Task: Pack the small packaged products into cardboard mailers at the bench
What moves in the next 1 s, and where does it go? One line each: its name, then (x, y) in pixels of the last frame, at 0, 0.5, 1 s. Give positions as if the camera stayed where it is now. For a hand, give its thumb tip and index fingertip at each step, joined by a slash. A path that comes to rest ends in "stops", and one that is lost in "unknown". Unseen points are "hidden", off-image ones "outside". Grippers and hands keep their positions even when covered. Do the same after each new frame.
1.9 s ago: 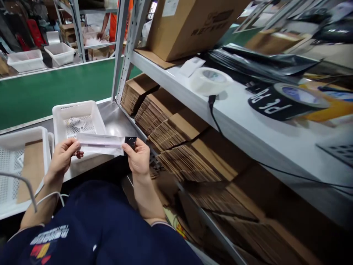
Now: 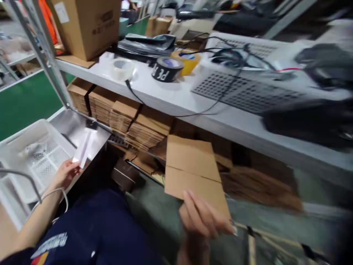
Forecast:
slim clear product packet with black header: (85, 144) (66, 148) (45, 155)
flat brown cardboard mailer: (194, 177) (73, 156) (51, 176)
left hand: (81, 163)/(82, 164) (65, 167)/(64, 169) (45, 182)/(48, 182)
right hand: (186, 197)/(180, 188) (80, 175)/(74, 170) (46, 164)/(58, 165)

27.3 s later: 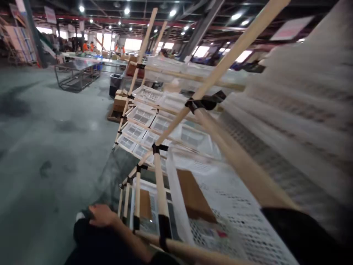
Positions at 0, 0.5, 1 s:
right hand: (90, 225)/(92, 214) (85, 159)/(89, 155) (117, 148)/(119, 147)

